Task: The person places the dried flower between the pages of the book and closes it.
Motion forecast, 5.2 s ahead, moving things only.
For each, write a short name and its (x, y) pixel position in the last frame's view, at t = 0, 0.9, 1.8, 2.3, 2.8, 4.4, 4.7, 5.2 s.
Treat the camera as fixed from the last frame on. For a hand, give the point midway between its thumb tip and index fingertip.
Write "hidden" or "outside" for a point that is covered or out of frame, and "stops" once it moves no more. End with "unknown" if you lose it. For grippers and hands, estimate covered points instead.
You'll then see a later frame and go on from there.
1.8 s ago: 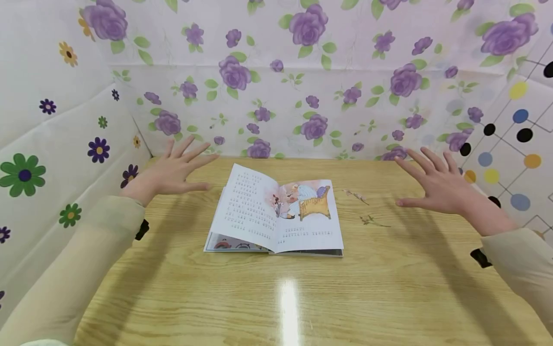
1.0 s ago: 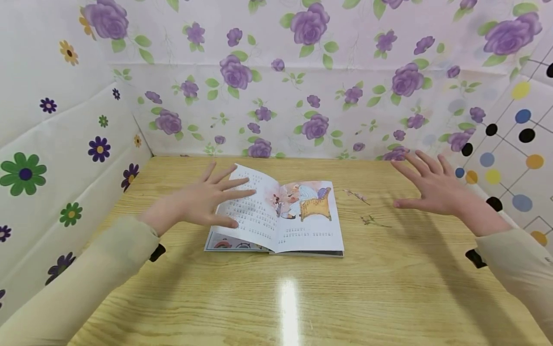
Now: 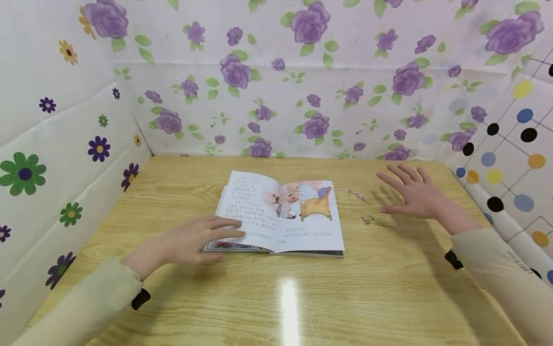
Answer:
pink dried flower sprig: (358, 195) (358, 195) (358, 195) (358, 195) (358, 195) (358, 192) (356, 187) (343, 177)
right hand: (374, 191) (366, 196) (363, 203) (363, 203) (364, 201) (366, 194) (364, 185) (350, 174)

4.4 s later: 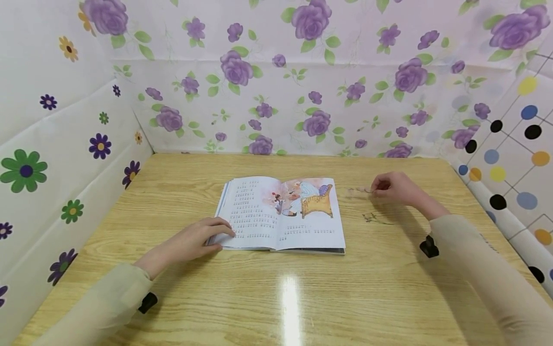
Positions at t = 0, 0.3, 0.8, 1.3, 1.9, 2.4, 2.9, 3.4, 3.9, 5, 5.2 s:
pink dried flower sprig: (359, 190) (357, 184) (344, 174) (320, 174) (301, 183) (292, 193) (292, 202) (294, 206) stops
right hand: (367, 192) (365, 183) (351, 171) (327, 170) (307, 176) (298, 187) (298, 194) (300, 198) stops

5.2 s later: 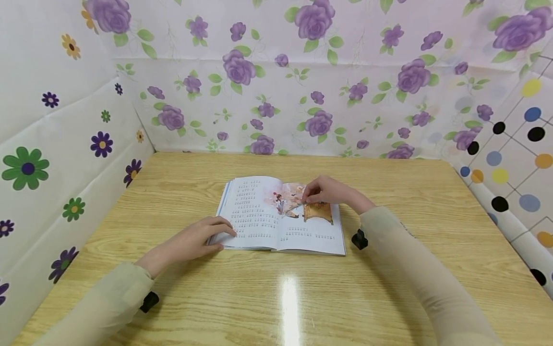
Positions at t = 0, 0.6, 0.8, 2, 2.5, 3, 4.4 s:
right hand: (301, 201) (305, 191) (308, 183) (324, 181) (326, 182) (328, 179) (301, 153)

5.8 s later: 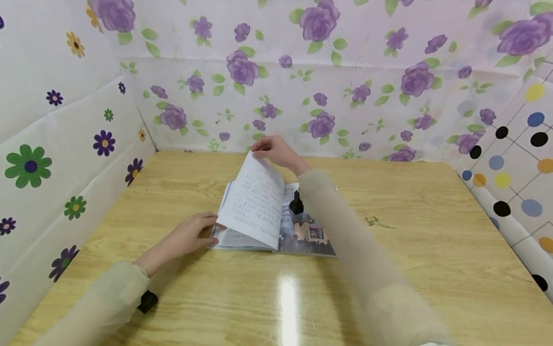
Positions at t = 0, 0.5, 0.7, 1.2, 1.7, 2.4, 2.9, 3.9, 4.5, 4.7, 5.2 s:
right hand: (250, 153) (239, 162) (236, 166) (235, 173) (235, 178) (235, 181) (235, 183) (237, 185) (241, 185) (243, 185) (245, 185)

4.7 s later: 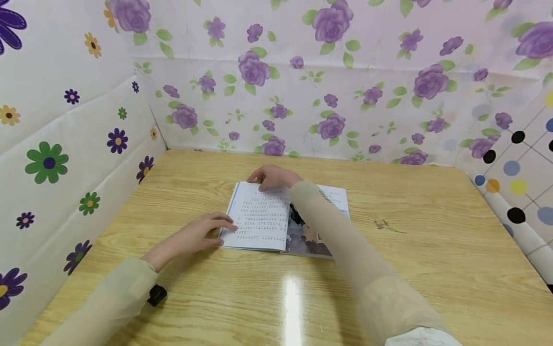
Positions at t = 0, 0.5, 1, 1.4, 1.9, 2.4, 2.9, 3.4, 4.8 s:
right hand: (251, 185) (254, 185) (261, 177) (275, 172) (297, 177) (321, 185) (340, 192) (362, 199) (395, 229)

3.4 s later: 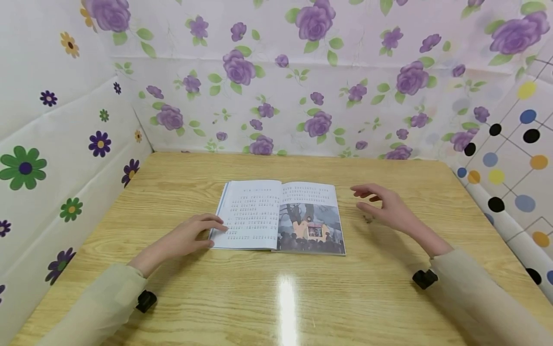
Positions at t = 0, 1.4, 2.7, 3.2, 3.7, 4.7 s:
green dried flower sprig: (371, 219) (371, 219) (375, 224) (377, 226) (375, 221) (346, 197)
right hand: (349, 195) (383, 223) (384, 223) (384, 224) (384, 222) (356, 200)

